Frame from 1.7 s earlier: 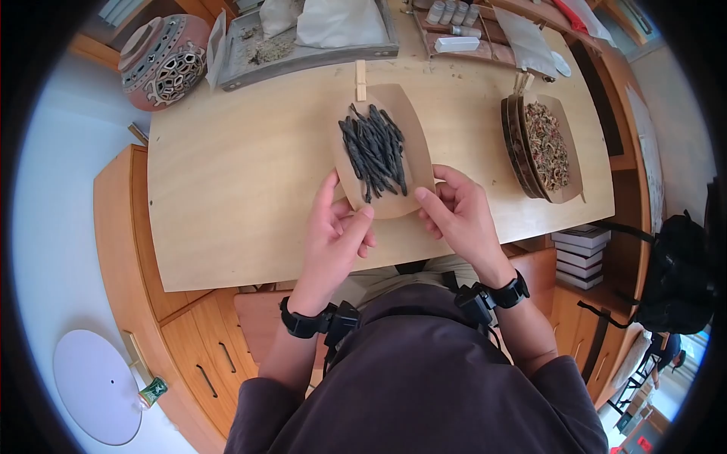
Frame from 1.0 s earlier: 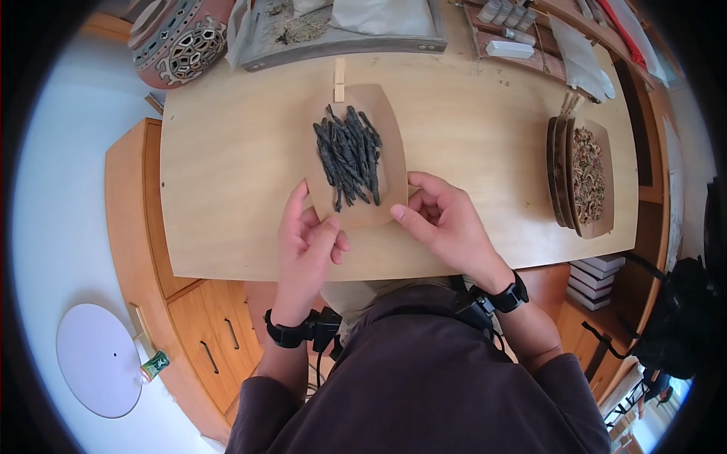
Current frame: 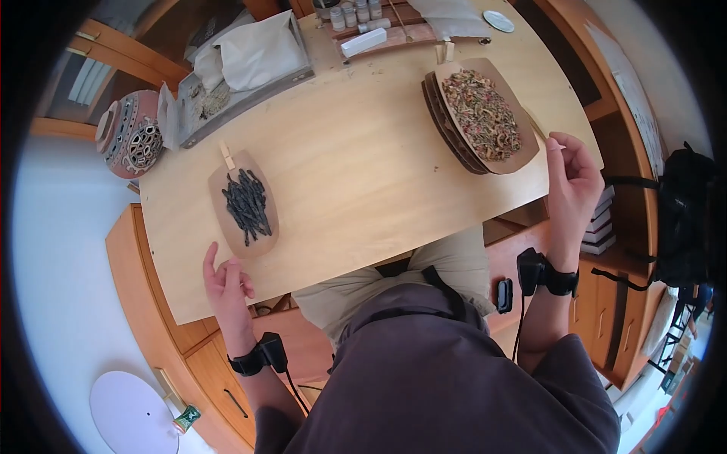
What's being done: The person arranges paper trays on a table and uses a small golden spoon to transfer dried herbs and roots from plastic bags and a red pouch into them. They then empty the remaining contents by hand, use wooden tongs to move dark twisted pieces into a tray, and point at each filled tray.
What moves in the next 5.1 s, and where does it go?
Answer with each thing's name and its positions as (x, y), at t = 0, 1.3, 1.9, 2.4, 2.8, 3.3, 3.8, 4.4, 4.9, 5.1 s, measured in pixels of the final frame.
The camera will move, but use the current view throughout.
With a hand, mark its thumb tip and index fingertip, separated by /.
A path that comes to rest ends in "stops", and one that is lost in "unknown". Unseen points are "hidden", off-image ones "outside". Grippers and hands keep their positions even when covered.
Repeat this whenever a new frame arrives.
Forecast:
paper tray of dark twisted sticks: (244, 204) (244, 204) (244, 204) (247, 204) (215, 220) (213, 229) (205, 233) stops
paper tray of mixed herbs and petals: (484, 115) (393, 142) (363, 149) (344, 150) (325, 156) (324, 162) (299, 176) stops
paper tray of small brown root pieces: hidden (477, 119) (477, 119) (477, 119) (477, 119) (477, 119) (477, 119) (479, 121) (400, 142) (387, 155)
left hand: (233, 257)/(217, 243) (348, 231)/(342, 200) (273, 237)/(260, 221) (236, 244)/(233, 234) (211, 260)/(209, 249) (205, 268)/(202, 256) (198, 269)/(196, 260) (254, 238)/(240, 220) (276, 227)/(266, 211) (278, 228)/(268, 212)
right hand: (549, 141)/(546, 138) (467, 164)/(468, 162) (419, 168)/(422, 166) (398, 167)/(401, 167) (379, 175)/(381, 172) (369, 188)/(373, 177) (360, 207)/(361, 186) (525, 139)/(528, 133) (460, 166)/(460, 162) (436, 179)/(437, 172)

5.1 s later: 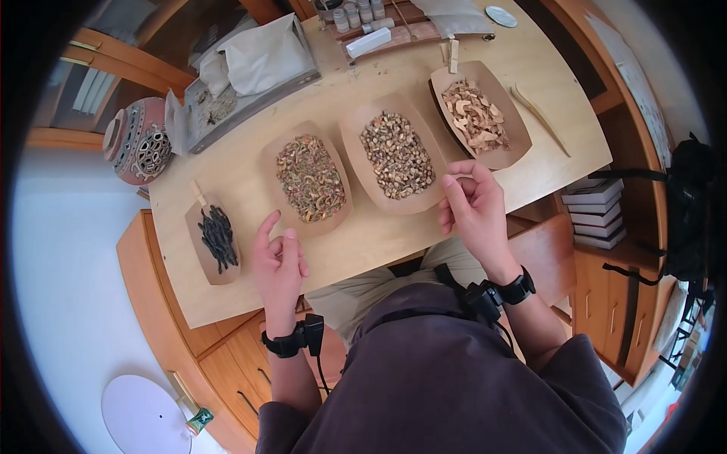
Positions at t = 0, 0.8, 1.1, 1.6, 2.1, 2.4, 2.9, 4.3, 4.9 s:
paper tray of small brown root pieces: (396, 154) (400, 149) (400, 149) (400, 149) (400, 149) (400, 149) (400, 149) (515, 131) (506, 137)
paper tray of pale root slices: (477, 116) (477, 116) (476, 116) (484, 103) (301, 180) (300, 185) (314, 181) (333, 177) (333, 177)
paper tray of green dried leaves: hidden hidden hidden (463, 124) (463, 124) (463, 124) (463, 124) (482, 124) (420, 148)
left hand: (290, 230)/(279, 214) (296, 230)/(281, 213) (298, 229)/(282, 213) (300, 228)/(282, 213) (276, 227)/(279, 209) (288, 227)/(281, 212) (310, 227)/(287, 210) (490, 184)/(496, 201) (395, 248)/(402, 256)
right hand: (446, 177)/(447, 171) (523, 136)/(532, 129) (523, 134)/(525, 133) (538, 134)/(530, 135) (366, 196)/(368, 188) (347, 208)/(353, 196) (511, 146)/(508, 143) (529, 160)/(518, 152) (463, 183)/(465, 164)

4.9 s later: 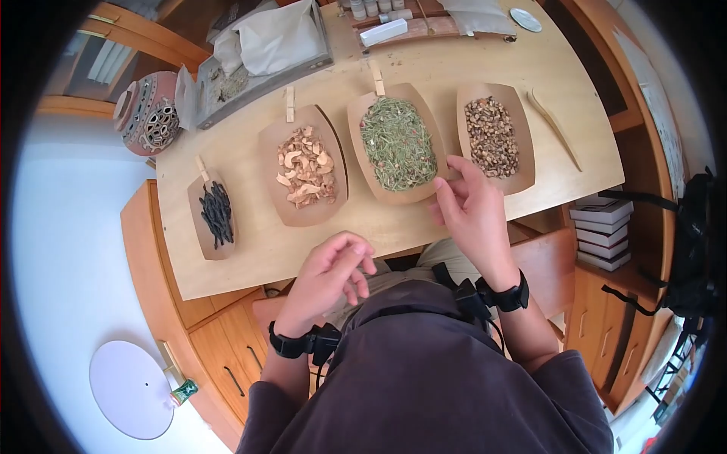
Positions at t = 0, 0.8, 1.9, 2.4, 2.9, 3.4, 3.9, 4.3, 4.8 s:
paper tray of mixed herbs and petals: (274, 171) (274, 171) (274, 171) (285, 174) (304, 169) (311, 165) (318, 163) stops
paper tray of small brown root pieces: (493, 137) (466, 120) (450, 123) (450, 123) (450, 123) (450, 123) (450, 123) (454, 120) (462, 121)
paper tray of pale root slices: (304, 166) (299, 168) (245, 177) (249, 190) (260, 192) stops
left hand: (360, 242)/(370, 252) (291, 220)/(302, 247) (241, 225)/(264, 241) (241, 234)/(263, 249) (252, 232)/(272, 250) (252, 230)/(273, 249) (243, 239)/(259, 255) (239, 245)/(230, 231) (252, 243)/(241, 227)
right hand: (440, 183)/(447, 163) (470, 173)/(472, 164) (354, 225)/(366, 236) (338, 200)/(340, 229) (352, 199)/(351, 227) (357, 196)/(354, 223) (363, 213)/(369, 230) (445, 166)/(448, 147) (449, 171)/(448, 158)

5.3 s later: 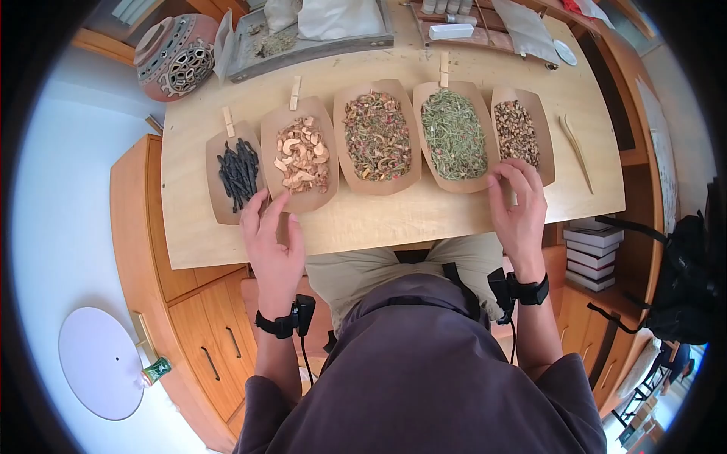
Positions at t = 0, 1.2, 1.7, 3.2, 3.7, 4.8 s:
left hand: (288, 217)/(284, 195) (295, 218)/(298, 200) (289, 224)/(284, 192) (213, 205)/(216, 214) stops
right hand: (495, 180)/(498, 170) (497, 180)/(500, 173) (499, 177)/(501, 171) (586, 163)/(564, 168) (580, 167)/(560, 177) (578, 168)/(565, 179)

